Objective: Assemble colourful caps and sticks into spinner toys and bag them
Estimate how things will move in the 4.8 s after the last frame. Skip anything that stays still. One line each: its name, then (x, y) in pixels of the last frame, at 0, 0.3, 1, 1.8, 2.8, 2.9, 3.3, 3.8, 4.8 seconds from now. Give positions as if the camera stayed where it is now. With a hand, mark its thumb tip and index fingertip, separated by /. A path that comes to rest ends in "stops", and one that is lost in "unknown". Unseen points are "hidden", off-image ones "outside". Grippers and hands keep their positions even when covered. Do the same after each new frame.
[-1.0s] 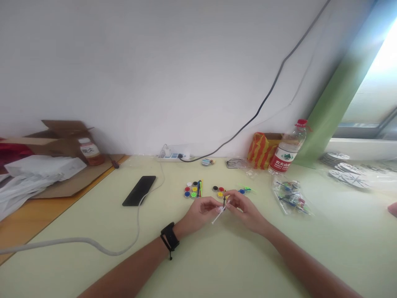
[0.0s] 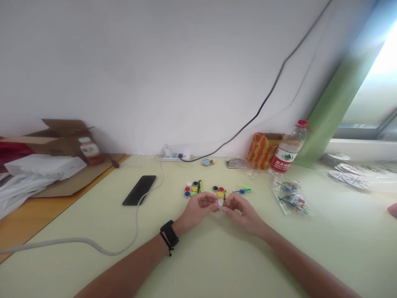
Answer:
white plastic stick: (221, 206) (221, 205) (221, 208) (220, 206) (222, 205) (222, 204) (236, 193) (240, 189) (240, 189)
red plastic stick: hidden hidden hidden hidden hidden hidden (229, 200) (229, 200) (231, 211)
left hand: (220, 206)/(219, 201) (220, 204)/(219, 200) (220, 204)/(218, 200) (220, 204)/(219, 201) (221, 206)/(219, 202) (222, 208)/(220, 204) (228, 225)/(231, 209) (225, 222)/(228, 213) (226, 234)/(231, 220)
right hand: (225, 208)/(228, 210) (226, 209)/(224, 191) (224, 210)/(221, 198) (224, 208)/(224, 204) (223, 211)/(220, 206) (223, 210)/(221, 211) (242, 199)/(244, 204) (243, 194)/(241, 191) (235, 202)/(236, 205)

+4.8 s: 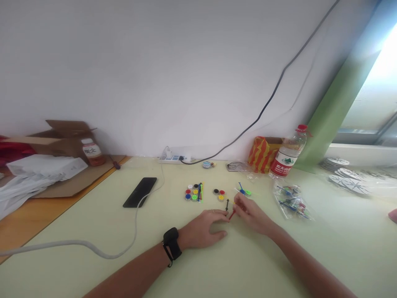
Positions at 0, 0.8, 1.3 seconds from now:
red plastic stick: (233, 214) (232, 202) (231, 201)
left hand: (227, 237)/(232, 223) (230, 241)/(234, 220) (232, 248)/(235, 219)

